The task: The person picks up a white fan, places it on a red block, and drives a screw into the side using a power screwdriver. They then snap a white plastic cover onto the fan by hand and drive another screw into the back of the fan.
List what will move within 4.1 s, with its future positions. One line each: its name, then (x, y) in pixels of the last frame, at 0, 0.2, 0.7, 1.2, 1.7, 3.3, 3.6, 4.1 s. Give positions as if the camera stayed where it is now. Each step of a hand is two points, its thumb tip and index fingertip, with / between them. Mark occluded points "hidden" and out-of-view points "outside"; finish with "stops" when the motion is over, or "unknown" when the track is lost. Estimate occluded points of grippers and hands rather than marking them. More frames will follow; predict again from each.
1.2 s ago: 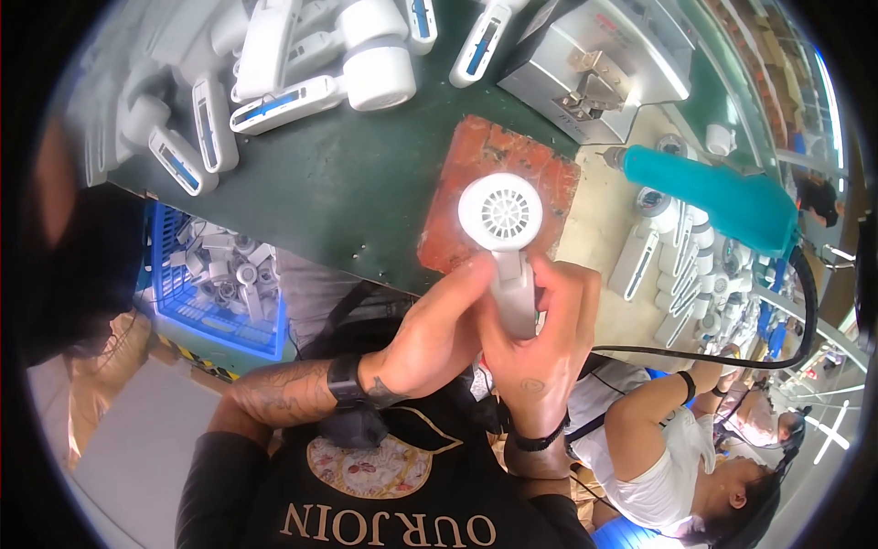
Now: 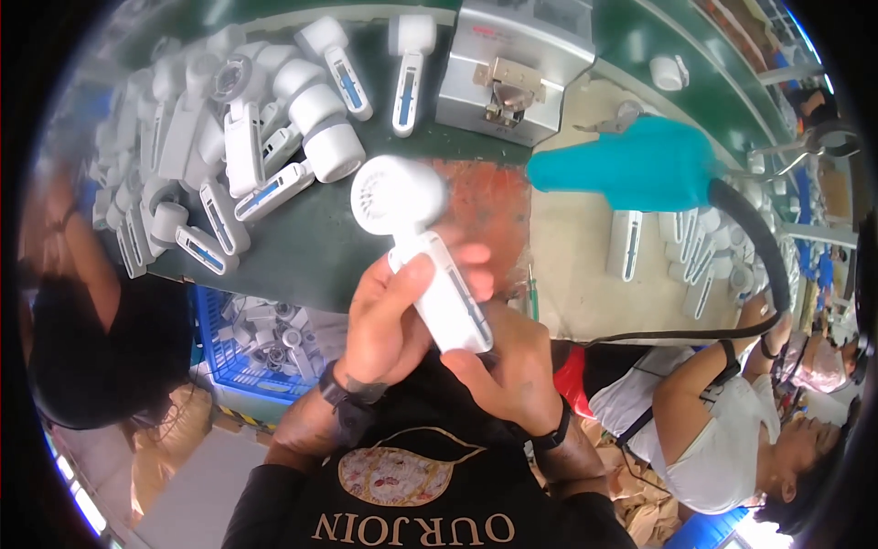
white handheld fan: (423, 247) (456, 211) (495, 211) (552, 237) (539, 238) (535, 236) (543, 211) (515, 212)
teal power screwdriver: (631, 167) (631, 167) (683, 224) (722, 310) (691, 238) (672, 238) (691, 115) (606, 32)
left hand: (419, 260)/(451, 229) (456, 261)/(441, 222) (484, 242)/(482, 192) (515, 252)/(538, 215) (508, 258)/(514, 224) (518, 249)/(517, 216) (517, 220)/(527, 180) (511, 233)/(516, 192)
right hand: (461, 337)/(467, 318) (577, 292)/(609, 242) (650, 209)/(666, 164) (746, 362)/(687, 240) (728, 271)/(637, 163) (706, 280)/(615, 177) (710, 99)/(622, 66) (575, 19)/(546, 35)

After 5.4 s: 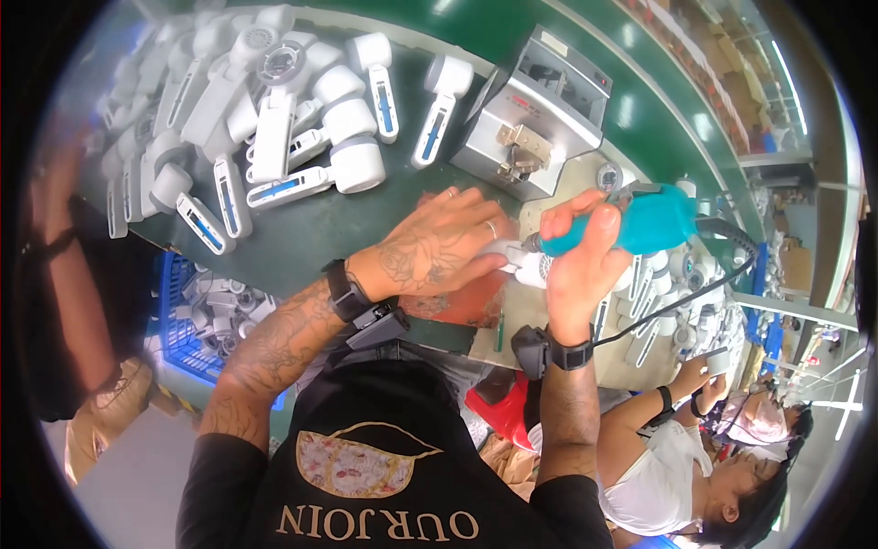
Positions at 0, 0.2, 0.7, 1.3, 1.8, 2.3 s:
white handheld fan: (514, 259) (516, 258) (521, 261) (510, 256) (514, 269) (189, 121)
teal power screwdriver: (620, 226) (647, 172) (652, 225) (617, 272) (625, 306) (608, 373)
left hand: (493, 264)/(500, 234) (491, 261)/(507, 236) (492, 258)/(507, 232) (492, 264)/(511, 235) (487, 281)/(510, 251) (190, 150)/(196, 134)
right hand: (611, 211)/(579, 205) (630, 146)/(593, 135) (643, 197)/(598, 182) (607, 264)/(576, 243) (629, 305)/(587, 269) (628, 395)/(590, 337)

